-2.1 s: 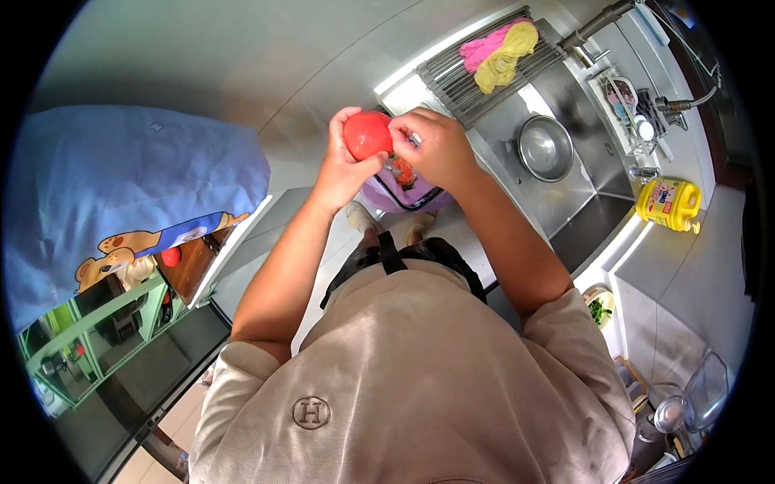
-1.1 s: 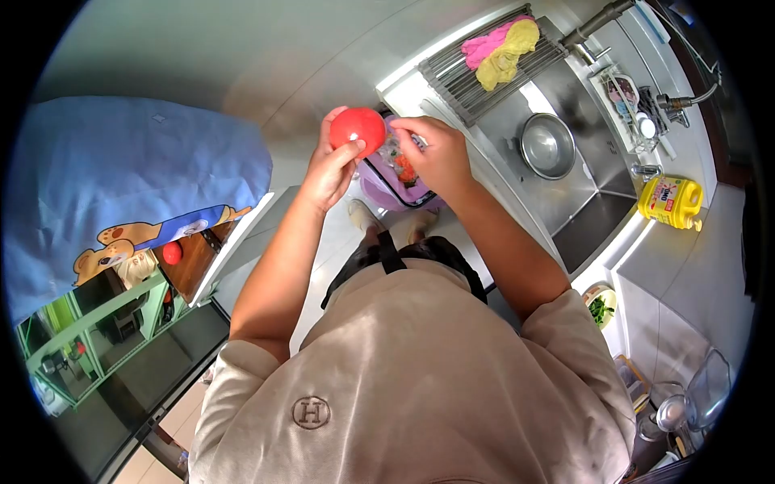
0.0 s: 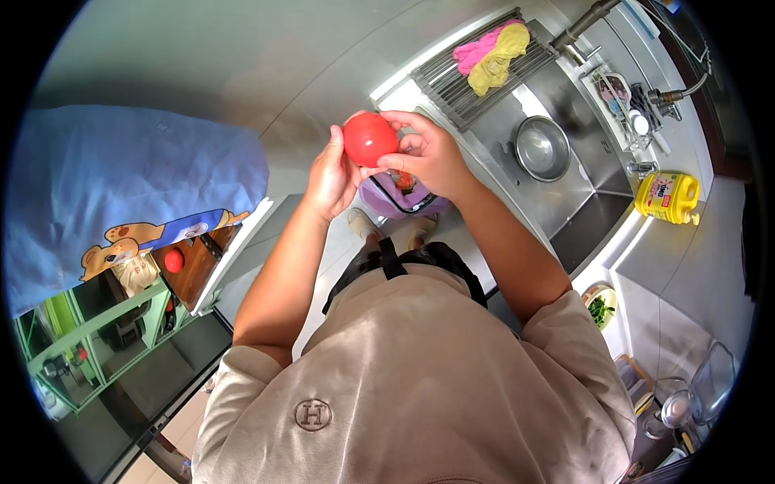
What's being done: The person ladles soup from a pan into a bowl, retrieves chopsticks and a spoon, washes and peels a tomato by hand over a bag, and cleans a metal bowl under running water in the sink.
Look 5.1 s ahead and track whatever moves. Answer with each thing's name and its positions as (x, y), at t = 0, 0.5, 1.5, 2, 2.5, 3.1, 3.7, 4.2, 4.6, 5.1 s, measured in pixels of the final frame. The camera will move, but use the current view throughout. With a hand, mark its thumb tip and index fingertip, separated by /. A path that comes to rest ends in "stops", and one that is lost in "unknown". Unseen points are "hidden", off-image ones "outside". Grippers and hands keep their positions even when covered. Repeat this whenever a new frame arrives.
red tomato: (369, 139) (378, 138) (365, 143) (369, 145) (366, 143) (348, 138) (346, 144) (350, 147) (359, 149) (346, 159)
left hand: (332, 123)/(367, 115) (330, 118)/(374, 109) (368, 142)/(363, 115) (358, 139)/(365, 116) (374, 153)/(362, 113) (345, 134)/(340, 111) (343, 136)/(340, 117) (340, 141)/(347, 120) (348, 141)/(358, 122) (324, 155)/(350, 123)
right hand: (386, 163)/(382, 117) (391, 132)/(390, 120) (382, 133)/(383, 146) (396, 121)/(401, 129) (384, 135)/(391, 143) (396, 151)/(400, 148) (394, 153)/(402, 135) (375, 156)/(367, 136) (384, 140)/(385, 134) (408, 151)/(400, 139)

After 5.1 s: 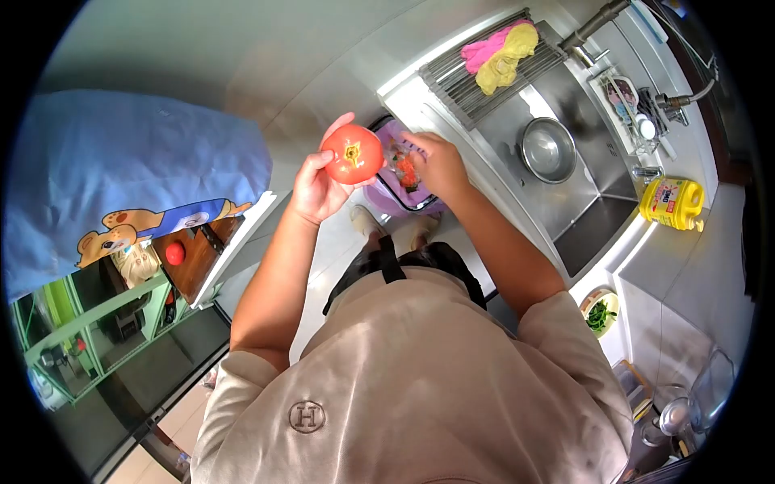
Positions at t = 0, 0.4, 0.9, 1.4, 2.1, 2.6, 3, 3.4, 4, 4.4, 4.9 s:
red tomato: (351, 154) (361, 150) (370, 154) (259, 216) (189, 248) (184, 252) (187, 259) (187, 259) hidden hidden hidden
left hand: (330, 148)/(356, 117) (334, 148)/(358, 120) (340, 143)/(364, 127) (219, 222)/(247, 198) (191, 261)/(179, 246) (187, 258)/(174, 245) (287, 255)/(286, 239) (547, 279)/(572, 255) (609, 118)/(613, 101) (619, 51)/(618, 49) (624, 132)/(616, 133)
right hand: (414, 147)/(407, 135) (400, 135)/(391, 128) (397, 149)/(390, 134) (269, 206)/(265, 200) (180, 244)/(182, 244) (188, 238)/(189, 236) (344, 235)/(340, 224) (594, 298)/(592, 285) (626, 205)/(623, 198) (622, 162)/(616, 158) (629, 133)/(615, 123)

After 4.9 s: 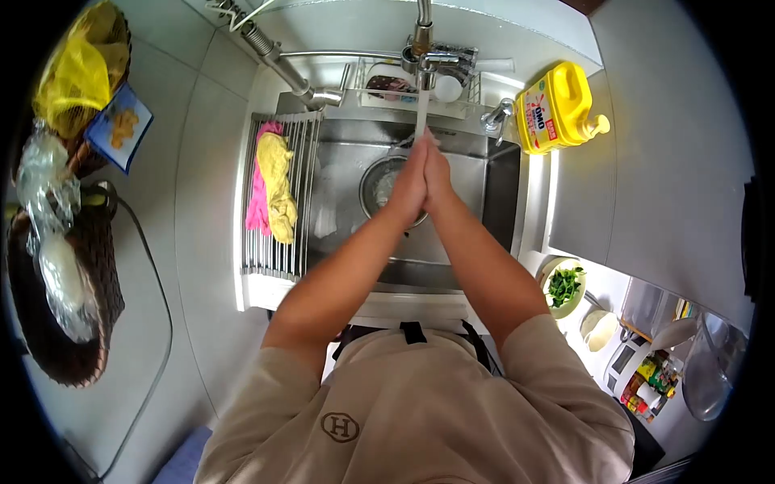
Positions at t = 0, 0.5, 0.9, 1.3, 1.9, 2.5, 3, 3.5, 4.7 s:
stainless steel bowl: (390, 191) (390, 191) (390, 191) (386, 194) (471, 201) (402, 186) (478, 177) (462, 169) (428, 180)
left hand: (412, 146)/(416, 139) (387, 134)/(406, 134) (404, 166)/(418, 169) (328, 216)/(336, 213) (354, 218)/(359, 213) (372, 212)/(382, 208) (453, 191)/(453, 188) (432, 186)/(438, 185) (393, 184)/(394, 182)
right hand: (422, 134)/(407, 131) (399, 142)/(390, 150) (390, 158)/(398, 162) (403, 192)/(408, 199) (448, 228)/(454, 226) (452, 199)/(446, 214) (519, 141)/(514, 109) (506, 101)/(497, 89) (428, 182)/(430, 180)

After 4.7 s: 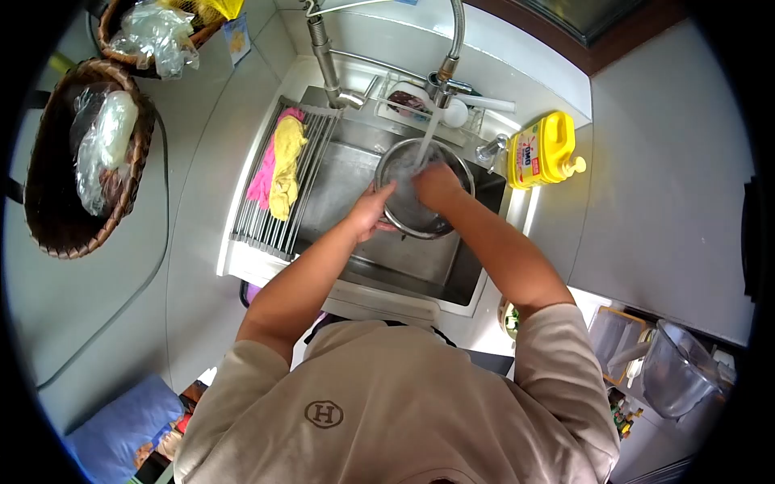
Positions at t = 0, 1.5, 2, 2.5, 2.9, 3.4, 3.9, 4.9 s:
stainless steel bowl: (423, 188) (394, 168) (395, 161) (398, 167) (415, 184) (407, 174) (392, 171) (410, 187)
dark scouring pad: hidden (386, 186) (374, 190) (391, 202) (386, 193) (381, 182) (411, 213) hidden
left hand: (394, 182)/(393, 184) (359, 161)/(359, 159) (358, 170)/(373, 178) (366, 173)/(384, 182) (387, 201)/(400, 203) (377, 184)/(387, 187) (365, 177)/(380, 181) (386, 161)/(393, 179)
right hand: (421, 190)/(423, 190) (387, 212)/(387, 198) (400, 209)/(394, 201) (400, 218)/(407, 209) (393, 180)/(392, 177) (377, 188)/(372, 176) (406, 221)/(408, 201) (418, 148)/(422, 139)

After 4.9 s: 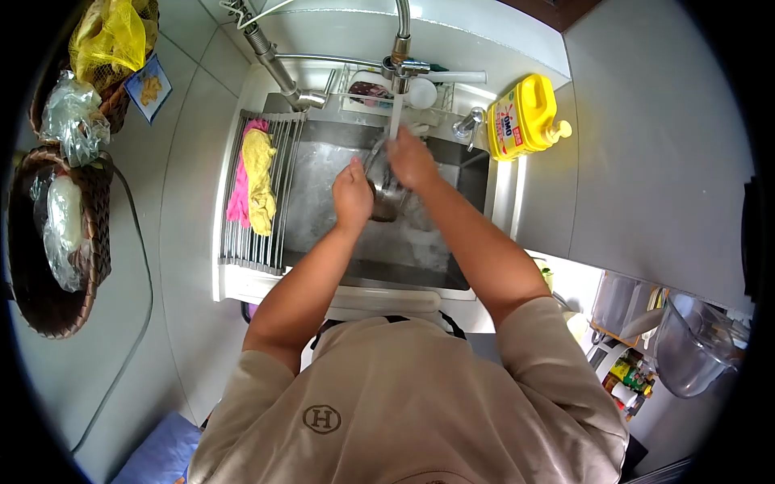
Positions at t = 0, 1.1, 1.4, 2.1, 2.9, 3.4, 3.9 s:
left hand: (355, 159)/(367, 175) (343, 155)/(353, 173) (347, 152)/(358, 175) (345, 159)/(354, 185) (324, 148)/(344, 155) (349, 149)/(362, 172) (352, 157)/(363, 180)
right hand: (387, 139)/(390, 128) (368, 150)/(371, 124) (368, 150)/(376, 122) (381, 150)/(382, 125) (406, 123)/(407, 125) (391, 133)/(407, 113) (363, 156)/(362, 142)

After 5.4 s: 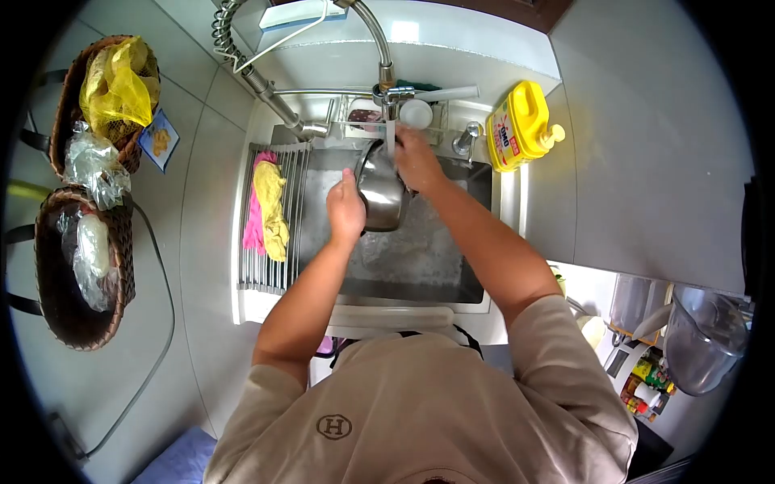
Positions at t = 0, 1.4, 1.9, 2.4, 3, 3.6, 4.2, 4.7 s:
stainless steel bowl: (381, 189) (369, 182) (380, 191) (379, 187) (376, 193) (383, 207) (378, 198) (376, 189)
left hand: (344, 171)/(359, 195) (325, 181)/(353, 172) (342, 171)/(363, 178) (335, 167)/(360, 177) (319, 185)/(340, 179) (351, 168)/(363, 184) (355, 168)/(360, 189) (313, 174)/(333, 183)
right hand: (388, 147)/(386, 133) (358, 207)/(348, 180) (373, 150)/(378, 144) (379, 150)/(379, 150) (371, 161)/(369, 137) (361, 179)/(360, 164) (378, 155)/(371, 146) (398, 136)/(395, 146)

